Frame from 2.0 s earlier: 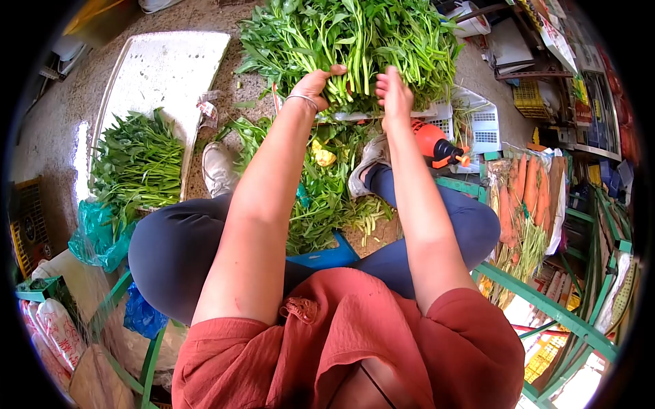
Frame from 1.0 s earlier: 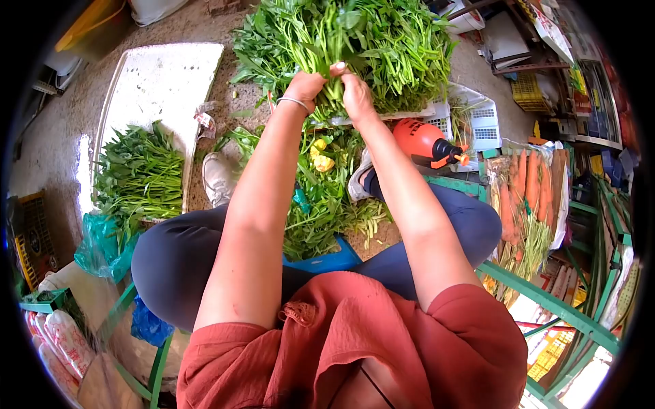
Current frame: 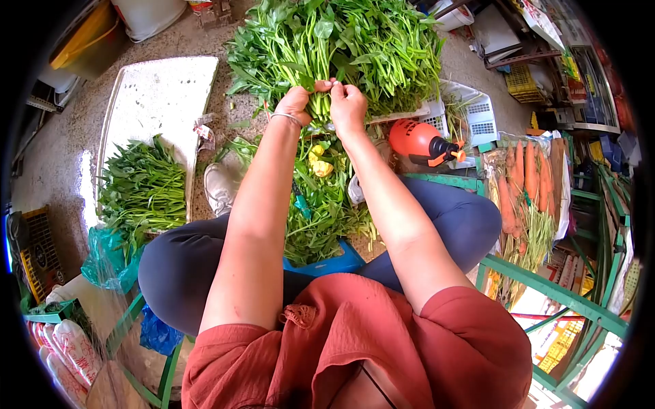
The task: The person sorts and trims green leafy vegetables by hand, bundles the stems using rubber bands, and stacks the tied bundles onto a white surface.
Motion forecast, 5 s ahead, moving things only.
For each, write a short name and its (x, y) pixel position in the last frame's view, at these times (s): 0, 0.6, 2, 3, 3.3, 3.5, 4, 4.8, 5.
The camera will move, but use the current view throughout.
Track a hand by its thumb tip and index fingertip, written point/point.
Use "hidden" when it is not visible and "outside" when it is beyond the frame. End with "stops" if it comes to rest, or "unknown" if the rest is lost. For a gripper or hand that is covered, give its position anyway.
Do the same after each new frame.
bunch of leafy green stems: (305, 61) (296, 57) (305, 62) (291, 57) (284, 58) (284, 57) (269, 59) (280, 67) (289, 69)
single leafy green stem: hidden hidden hidden (353, 58) (369, 64) (373, 67) hidden hidden hidden
left hand: (329, 82)/(332, 80) (315, 75)/(318, 75) (324, 80)/(327, 82) (301, 79)/(320, 69) (293, 82)/(313, 69) (297, 83)/(314, 70) (283, 81)/(300, 66) (309, 87)/(318, 83) (313, 92)/(317, 91)
right hand: (337, 83)/(336, 94) (367, 93)/(385, 93) (353, 117)/(356, 124) (360, 85)/(357, 86) (361, 107)/(351, 103) (361, 118)/(351, 112) (377, 94)/(386, 97) (337, 86)/(337, 87) (334, 103)/(337, 107)

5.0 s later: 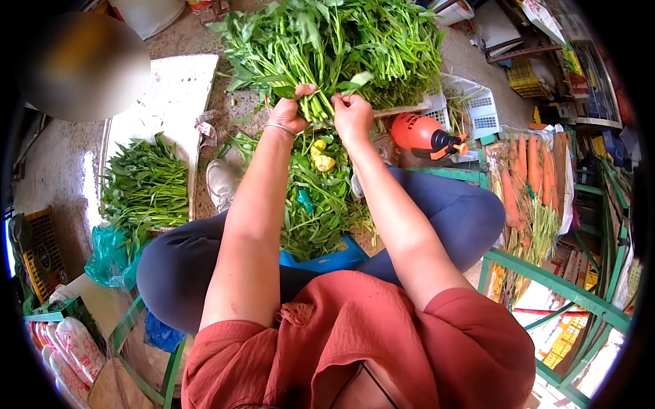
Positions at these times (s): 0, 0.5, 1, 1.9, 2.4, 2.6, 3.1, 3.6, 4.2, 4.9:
bunch of leafy green stems: (289, 63) (280, 64) (280, 64) (264, 60) (270, 70) (271, 70) (259, 73) (252, 73) (245, 76) (267, 69)
left hand: (313, 86)/(317, 85) (302, 84)/(314, 73) (304, 91)/(310, 83) (284, 88)/(299, 70) (296, 93)/(310, 79) (296, 92)/(312, 80) (281, 93)/(295, 81) (280, 92)/(291, 84) (269, 92)/(281, 83) (293, 96)/(297, 86)
right hand: (335, 96)/(337, 101) (336, 156)/(358, 138) (311, 78)/(320, 73) (364, 63)/(366, 59) (327, 89)/(337, 82) (323, 92)/(324, 98) (324, 121)/(333, 126) (324, 143)/(326, 140) (322, 62)/(326, 62) (298, 74)/(303, 75)

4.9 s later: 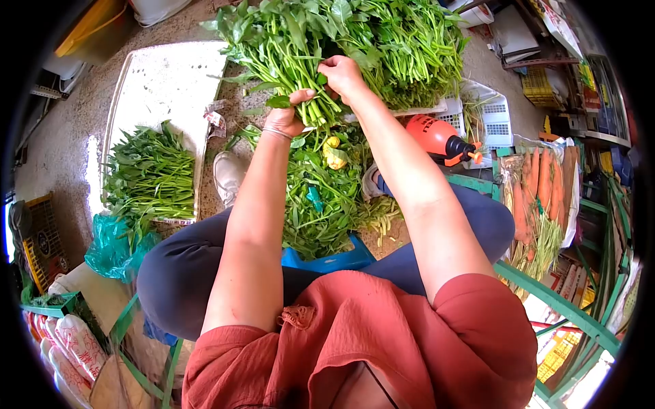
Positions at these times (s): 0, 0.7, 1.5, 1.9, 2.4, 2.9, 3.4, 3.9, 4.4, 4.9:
bunch of leafy green stems: (285, 61) (270, 62) (283, 67) (291, 66) (291, 65) (291, 66) (295, 65) (294, 65) (294, 63) (289, 63)
left hand: (311, 91)/(315, 81) (295, 85)/(310, 72) (311, 88)/(325, 83) (314, 91)/(329, 84) (311, 90)/(328, 79) (311, 91)/(332, 81) (315, 90)/(331, 79) (310, 93)/(330, 83) (311, 92)/(330, 81) (303, 88)/(320, 76)
right hand: (317, 68)/(321, 69) (376, 77)/(379, 80) (358, 95)/(355, 99) (342, 108)/(344, 106) (349, 85)/(357, 94) (342, 103)/(341, 100) (358, 98)/(364, 95) (348, 84)/(345, 82) (329, 52)/(332, 59) (350, 127)/(357, 131)

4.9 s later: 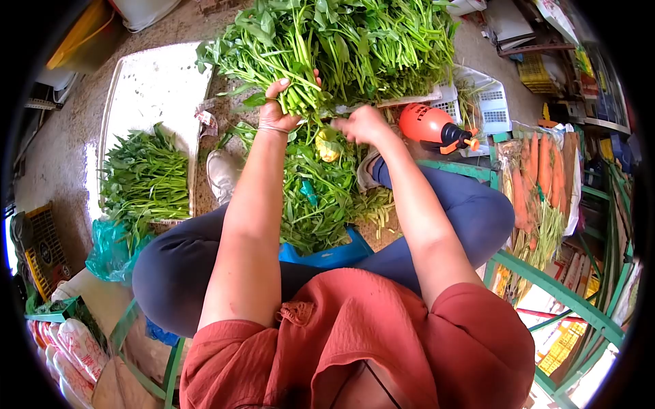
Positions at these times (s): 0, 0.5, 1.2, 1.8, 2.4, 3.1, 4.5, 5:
bunch of leafy green stems: (272, 57) (274, 59) (276, 59) (278, 59) (280, 58) (280, 55) (283, 51) (288, 53)
left hand: (287, 82)/(305, 69) (289, 82)/(310, 70) (291, 79)/(312, 68) (293, 78)/(314, 68) (296, 79)/(312, 73) (293, 76)/(315, 66) (297, 75)/(316, 66) (308, 88)/(313, 82)
right hand: (340, 118)/(347, 122) (342, 63)/(346, 68) (345, 54)/(344, 63) (338, 57)/(333, 60) (341, 73)/(344, 73) (338, 109)/(340, 110) (347, 32)/(343, 46) (326, 57)/(324, 72)

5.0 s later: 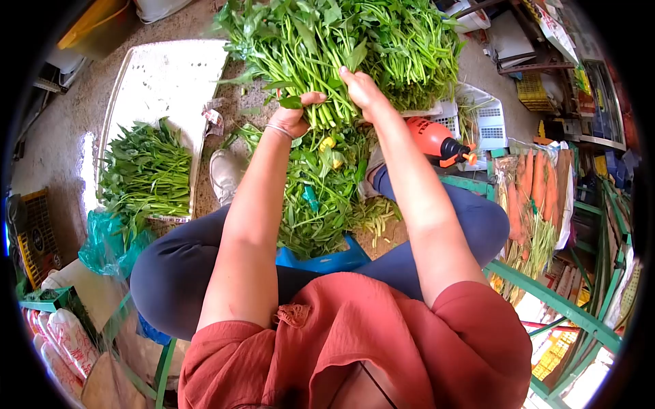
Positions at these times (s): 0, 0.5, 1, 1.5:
bunch of leafy green stems: (305, 59) (322, 51) (374, 61) (364, 62)
left hand: (323, 95)/(327, 90) (337, 103)/(336, 86) (339, 108)/(323, 91) (369, 96)/(348, 101)
right hand: (341, 67)/(336, 81) (334, 85)/(330, 88) (384, 91)/(346, 76) (360, 84)/(340, 88)

